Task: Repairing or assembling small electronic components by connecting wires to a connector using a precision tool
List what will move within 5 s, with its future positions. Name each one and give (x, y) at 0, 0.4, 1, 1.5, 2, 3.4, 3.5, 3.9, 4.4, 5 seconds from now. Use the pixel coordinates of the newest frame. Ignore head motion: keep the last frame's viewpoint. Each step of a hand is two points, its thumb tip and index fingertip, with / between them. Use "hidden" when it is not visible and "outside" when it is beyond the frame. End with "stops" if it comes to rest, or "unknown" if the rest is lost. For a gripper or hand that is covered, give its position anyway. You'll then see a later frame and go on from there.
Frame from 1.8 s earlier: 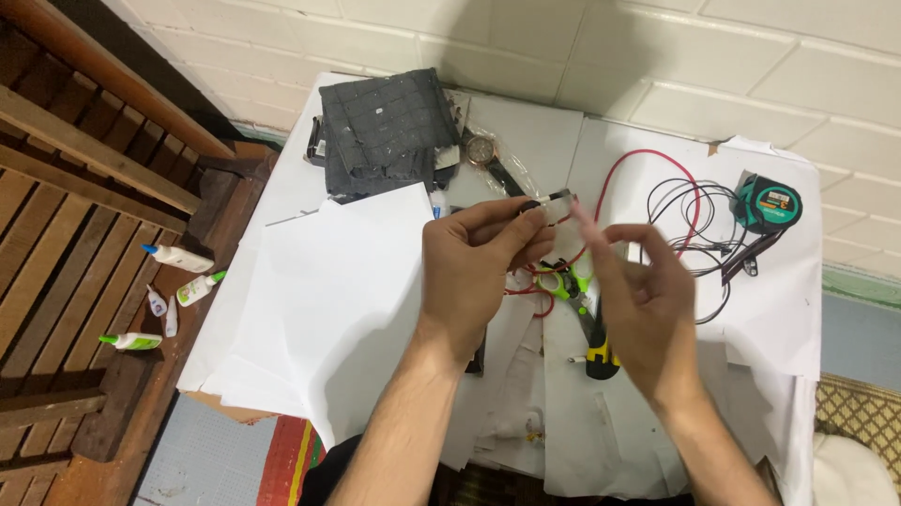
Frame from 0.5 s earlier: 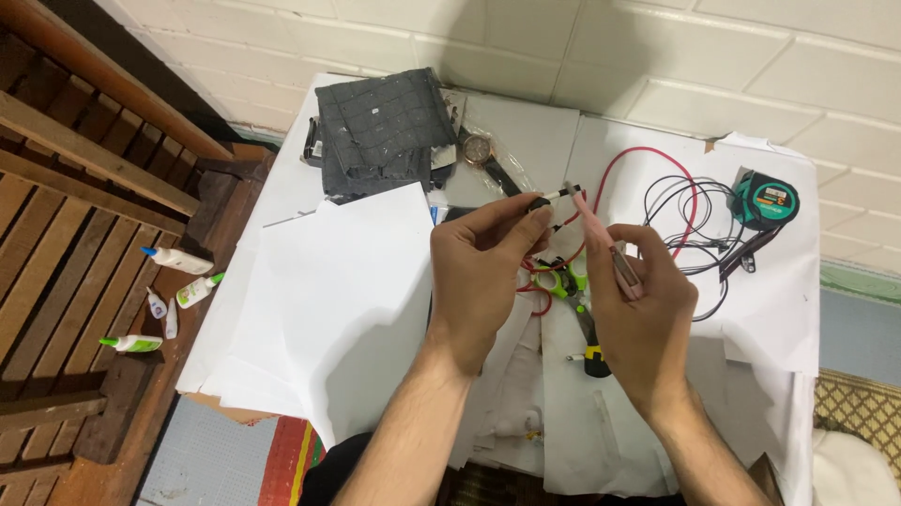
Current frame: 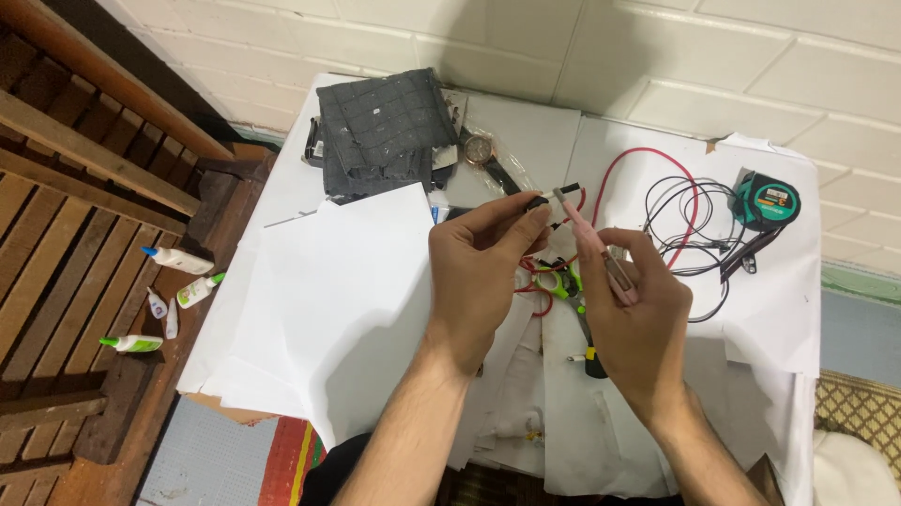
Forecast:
pink precision knife: (593, 243) (612, 235) (612, 247) (602, 252) (598, 252) (605, 245) (611, 238) (613, 234) (609, 239) (604, 241)
red cable with connectors: (566, 221) (570, 227) (567, 225) (563, 221) (556, 221) (547, 219) stops
left hand: (550, 213)/(543, 195) (542, 208)/(541, 202) (539, 202)/(553, 224) (538, 201)/(560, 227) (527, 198)/(551, 227) (518, 199)/(533, 247) (514, 197)/(536, 242) (517, 209)/(509, 251) (515, 208)/(517, 248) (527, 207)/(540, 254)
right hand: (583, 242)/(587, 245) (608, 240)/(606, 242) (603, 247)/(607, 250) (588, 251)/(595, 255) (584, 251)/(590, 243) (597, 241)/(587, 216) (607, 241)/(602, 220) (607, 232)/(596, 248) (598, 236)/(589, 259) (594, 242)/(592, 248)

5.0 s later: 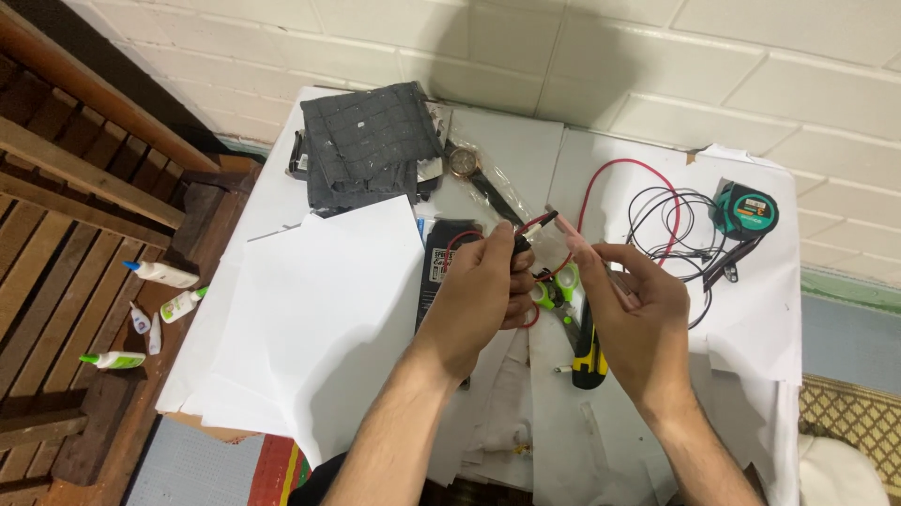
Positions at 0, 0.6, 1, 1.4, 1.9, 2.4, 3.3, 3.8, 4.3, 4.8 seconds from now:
pink precision knife: (586, 253) (583, 252) (583, 252) (581, 260) (583, 261) (603, 253) (629, 228) (635, 232) (652, 229) (652, 227)
red cable with connectors: (531, 229) (528, 233) (518, 232) (524, 236) (524, 243) (521, 249) (534, 250) (546, 256) (561, 253) (553, 254)
left hand: (509, 221)/(522, 267) (502, 220)/(515, 263) (483, 222)/(501, 260) (493, 222)/(511, 261) (491, 228)/(513, 285) (492, 227)/(516, 270) (477, 241)/(490, 283) (531, 240)/(515, 236) (560, 262)/(562, 245) (543, 250)/(551, 246)
right hand: (576, 254)/(575, 260) (575, 254)/(571, 260) (571, 256)/(569, 262) (571, 263)/(572, 266) (577, 266)/(578, 269) (597, 250)/(593, 264) (561, 257)/(613, 282) (565, 261)/(628, 292) (572, 260)/(643, 290) (569, 258)/(629, 291)

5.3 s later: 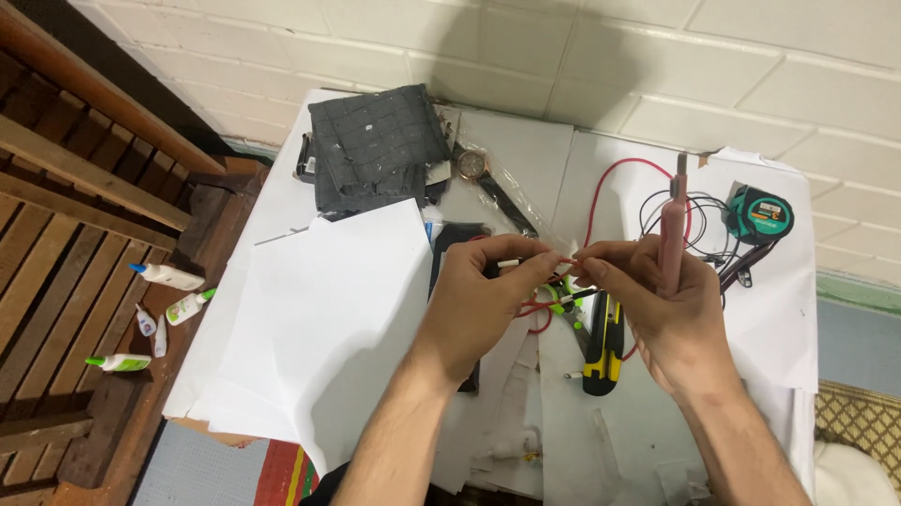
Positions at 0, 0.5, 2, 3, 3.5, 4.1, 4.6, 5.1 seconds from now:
pink precision knife: (673, 232) (665, 235) (607, 248) (575, 250) (574, 247) (569, 253) (561, 258) (563, 259)
red cable with connectors: (566, 260) (566, 263) (547, 247) (550, 249) (552, 248) (547, 250) (541, 255) (540, 255)
left hand: (557, 256)/(563, 248) (568, 253)/(563, 251) (530, 228)/(539, 226) (542, 234)/(543, 236) (546, 235)/(551, 236) (531, 225)/(540, 232) (529, 222)/(543, 230) (534, 229)/(551, 229)
right hand: (582, 265)/(636, 294) (578, 274)/(639, 302) (613, 258)/(610, 310) (573, 259)/(584, 313) (573, 261)/(584, 314) (568, 268)/(578, 314) (561, 270)/(537, 234) (559, 259)/(550, 315)

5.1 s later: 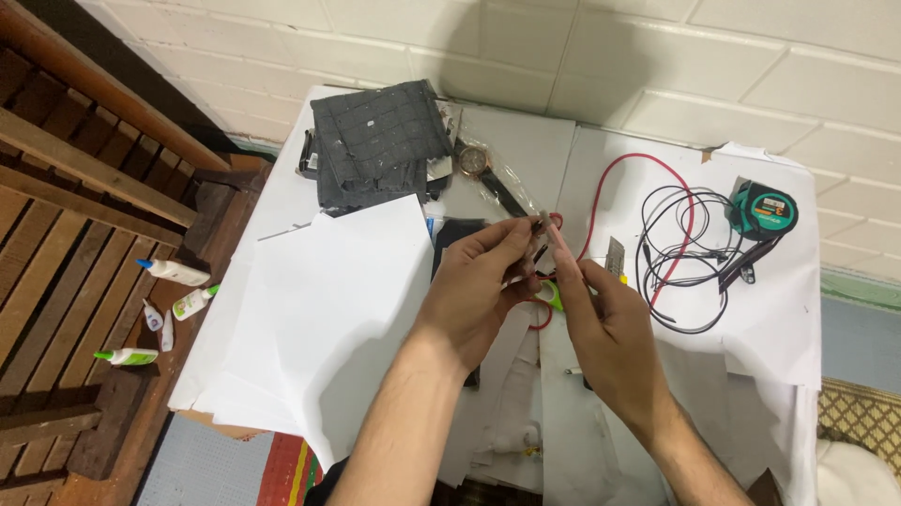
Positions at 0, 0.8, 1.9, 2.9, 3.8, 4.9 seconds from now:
pink precision knife: (562, 253) (630, 228) (604, 252) (597, 262) (590, 265) (605, 248)
red cable with connectors: (539, 249) (552, 248) stops
left hand: (533, 223)/(551, 223) (539, 235)/(560, 220) (543, 243)/(568, 214) stops
right hand: (558, 252)/(549, 308) (633, 215)/(619, 295) (588, 247)/(587, 307) (590, 259)/(588, 306) (576, 262)/(581, 309) (595, 248)/(588, 298)

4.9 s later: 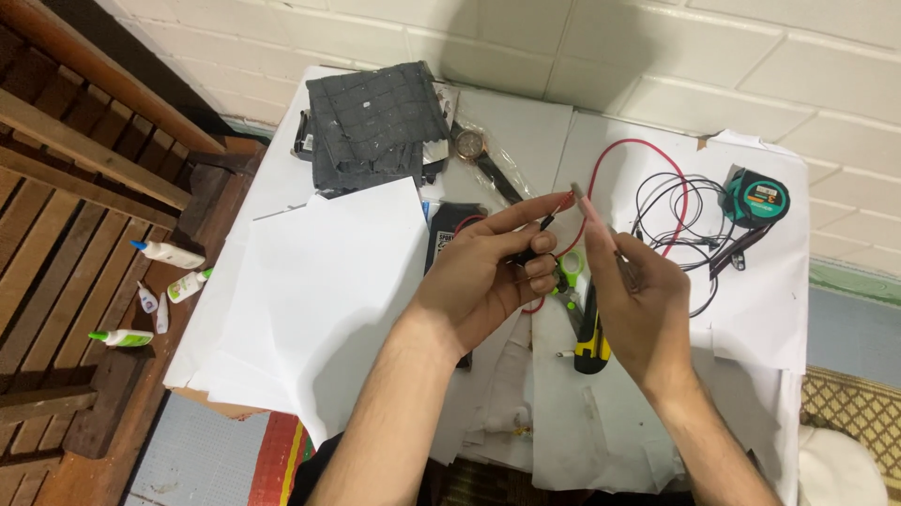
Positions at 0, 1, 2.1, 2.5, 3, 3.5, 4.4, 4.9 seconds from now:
pink precision knife: (598, 231) (598, 229) (586, 246) (594, 236) (599, 235) (590, 246) (593, 245) (618, 230)
right hand: (589, 230)/(581, 280) (580, 237)/(577, 287) (580, 245)/(578, 291) (584, 235)/(578, 283) (585, 227)/(578, 280) (580, 248)/(580, 279) (585, 248)/(580, 275) (613, 232)/(605, 265)

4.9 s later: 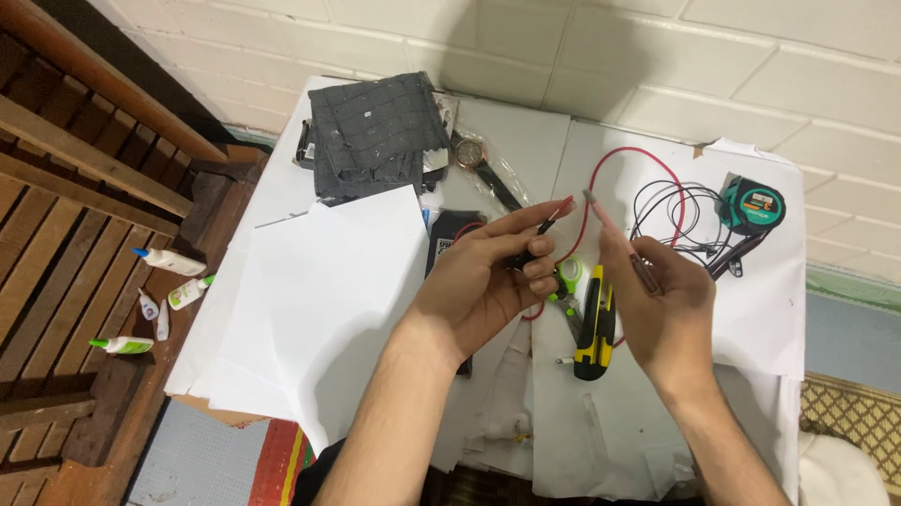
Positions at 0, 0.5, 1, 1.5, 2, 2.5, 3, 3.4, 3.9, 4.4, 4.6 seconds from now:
pink precision knife: (617, 238) (611, 245) (601, 251) (606, 245) (593, 255) (608, 248) (608, 248) (601, 252) (599, 252) (607, 255) (597, 265)
red cable with connectors: (545, 231) (547, 232) (549, 232) (549, 232) (547, 233) (548, 233) (552, 234) (550, 231) (550, 230) (549, 225) (561, 240)
right hand: (612, 239)/(604, 271) (599, 244)/(601, 283) (586, 251)/(589, 292) (600, 245)/(596, 284) (583, 257)/(583, 289) (604, 253)/(602, 289) (607, 251)/(602, 284) (588, 255)/(594, 289) (591, 254)/(588, 285) (603, 243)/(580, 296) (591, 250)/(573, 305)

